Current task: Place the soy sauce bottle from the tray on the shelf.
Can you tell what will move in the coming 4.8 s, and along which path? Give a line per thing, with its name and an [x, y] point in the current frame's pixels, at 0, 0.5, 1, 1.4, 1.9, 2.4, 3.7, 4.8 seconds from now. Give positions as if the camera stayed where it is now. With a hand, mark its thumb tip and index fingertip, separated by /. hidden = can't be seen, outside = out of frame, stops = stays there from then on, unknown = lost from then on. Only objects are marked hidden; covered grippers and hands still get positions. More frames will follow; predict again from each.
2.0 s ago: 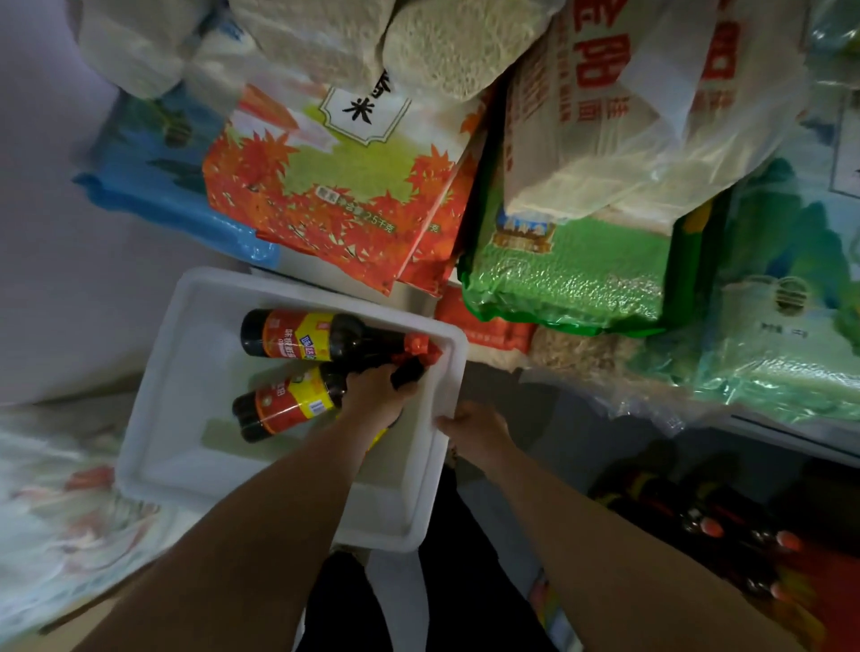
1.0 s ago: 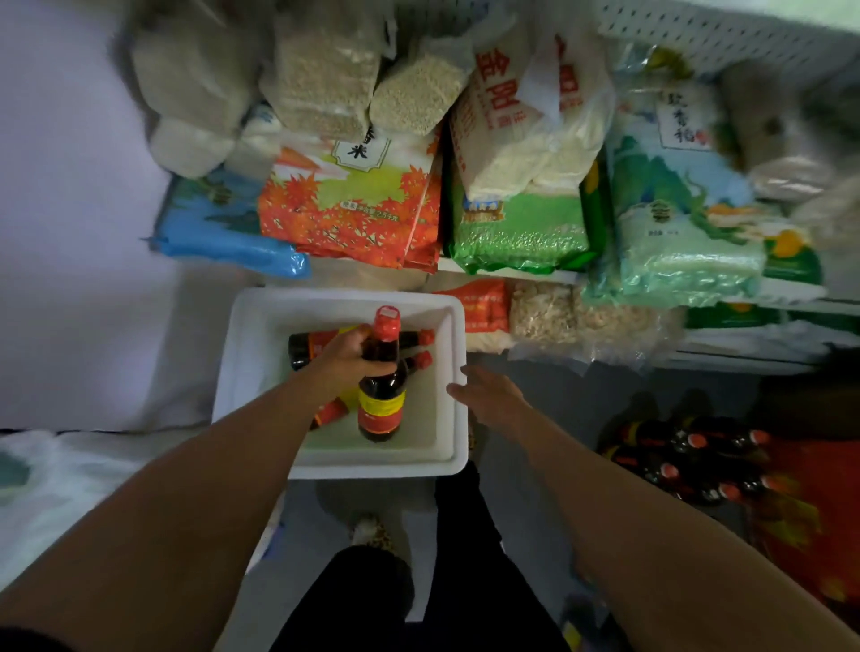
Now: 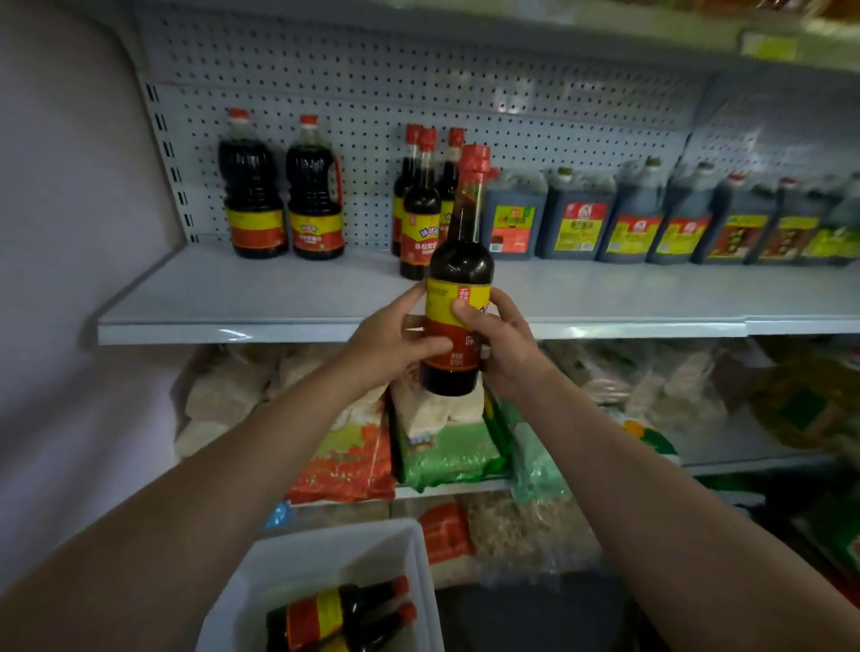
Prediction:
slim soy sauce bottle with red cap: [458, 289] [475, 239] [460, 236] [453, 231] [448, 226] [461, 229] stops
slim soy sauce bottle with red cap: [352, 637] [352, 637] [352, 637] [352, 637] [352, 637] [352, 637] [352, 637] [321, 644]
left hand: [455, 338]/[432, 277] [491, 272]/[466, 229] [477, 259]/[456, 234] [470, 251]/[453, 243] [464, 244]/[451, 242] [444, 278]/[420, 267] [378, 560]/[357, 541] [390, 609]/[377, 607]
right hand: [448, 309]/[463, 291] [480, 252]/[493, 235] [479, 258]/[477, 244] [474, 248]/[472, 235] [471, 242]/[468, 231] [476, 276]/[491, 260] [422, 551]/[435, 530] [427, 578]/[441, 586]

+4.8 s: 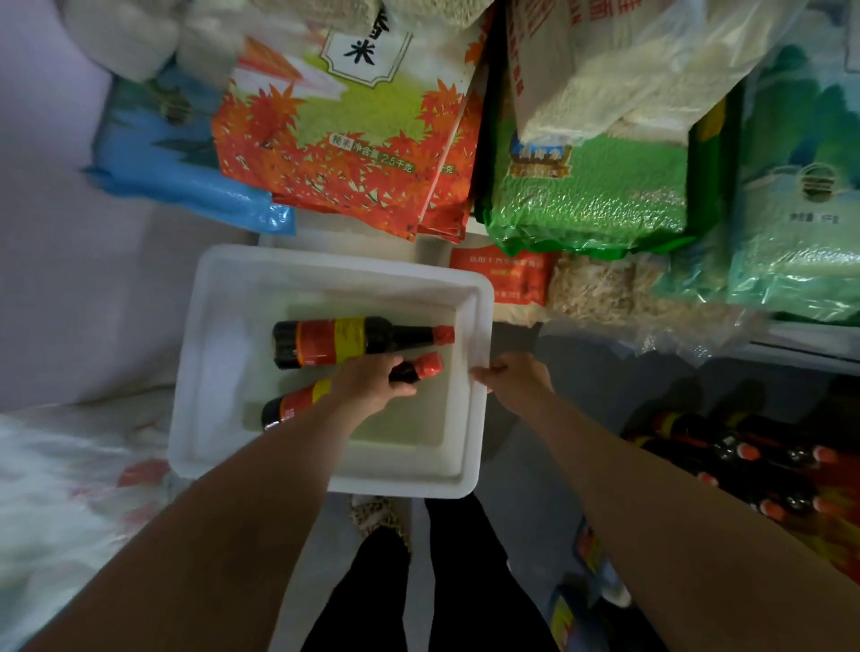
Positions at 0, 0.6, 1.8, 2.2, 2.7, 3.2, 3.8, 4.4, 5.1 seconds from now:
slim soy sauce bottle with red cap: [329, 393] [326, 478] hidden hidden hidden hidden hidden hidden hidden
slim soy sauce bottle with red cap: [349, 340] [349, 340] [349, 340] [349, 340] [349, 340] [349, 340] [349, 340] [341, 386] [338, 387]
left hand: [417, 387]/[402, 372] [395, 283]/[402, 269] unknown
right hand: [475, 370]/[491, 388] [388, 476]/[390, 409] unknown

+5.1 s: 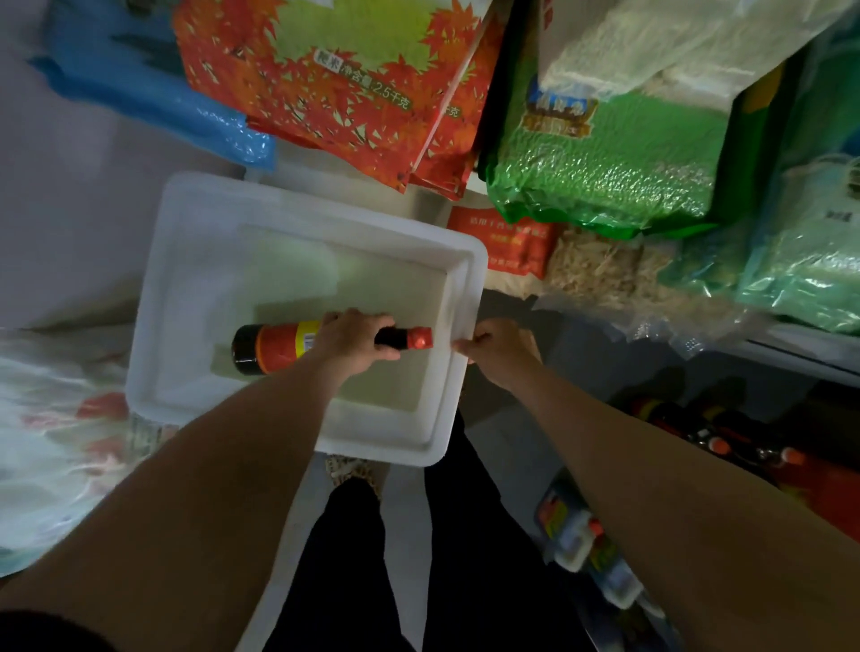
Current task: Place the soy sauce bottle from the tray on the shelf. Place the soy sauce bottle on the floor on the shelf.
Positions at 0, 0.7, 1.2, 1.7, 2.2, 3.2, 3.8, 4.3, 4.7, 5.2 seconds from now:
slim soy sauce bottle with red cap: [317, 344] [270, 490] hidden hidden hidden hidden hidden hidden hidden hidden
left hand: [398, 352]/[389, 329] [375, 314]/[393, 284] unknown
right hand: [455, 342]/[467, 354] [402, 454]/[427, 372] unknown

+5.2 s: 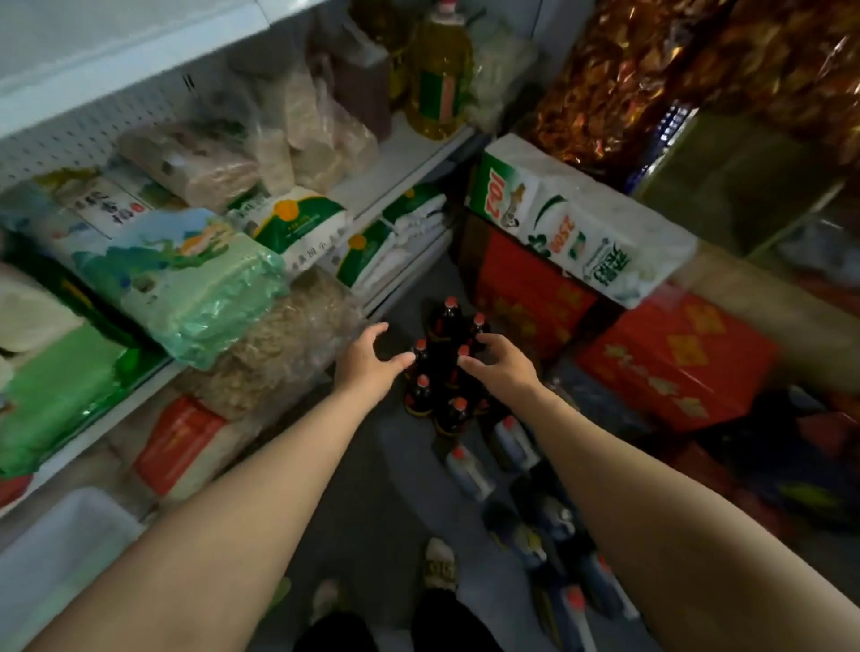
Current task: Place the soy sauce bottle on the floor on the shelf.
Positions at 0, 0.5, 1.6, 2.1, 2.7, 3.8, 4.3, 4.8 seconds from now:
large soy sauce bottle with red handle: [419, 397] [419, 397] [422, 398] [403, 404] [403, 399] [385, 421] [387, 435] [365, 438]
left hand: [415, 354]/[389, 325] [415, 390]/[402, 371] [412, 389]/[414, 384] [395, 404]/[392, 395] [397, 395]/[398, 394] [376, 411]/[387, 411] [375, 415]/[388, 419] [346, 404]/[364, 419]
right hand: [457, 354]/[476, 336] [452, 412]/[469, 408] [417, 407]/[437, 394] [407, 413]/[417, 400] [401, 417]/[405, 413] [393, 412]/[395, 427] [394, 417]/[391, 425] [361, 454]/[373, 421]

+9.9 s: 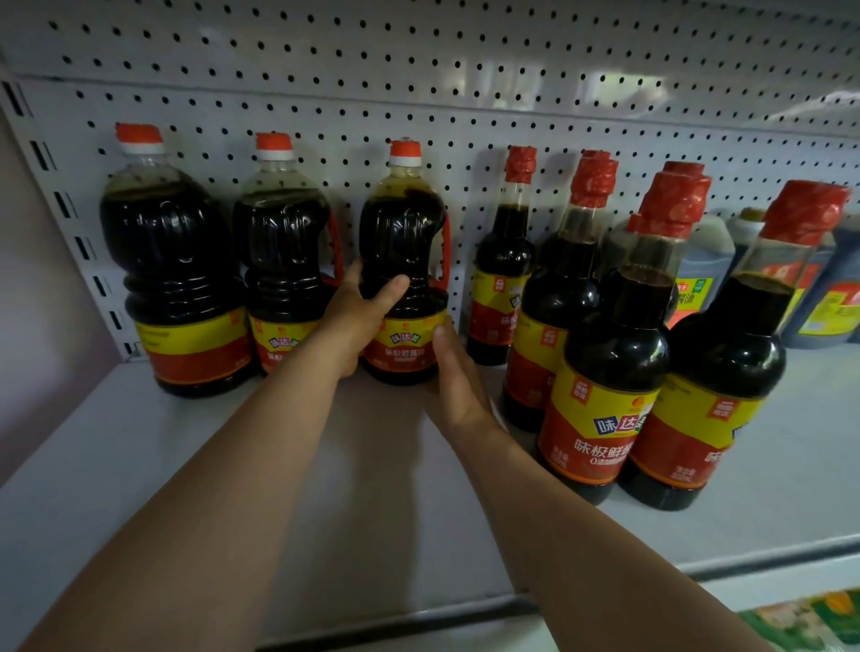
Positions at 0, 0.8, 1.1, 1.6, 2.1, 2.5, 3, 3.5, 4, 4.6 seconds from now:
left hand: [406, 273]/[377, 251] [366, 326]/[335, 321] [470, 449]/[374, 409] unknown
right hand: [432, 320]/[436, 309] [425, 379]/[441, 347] [560, 555]/[569, 472] unknown

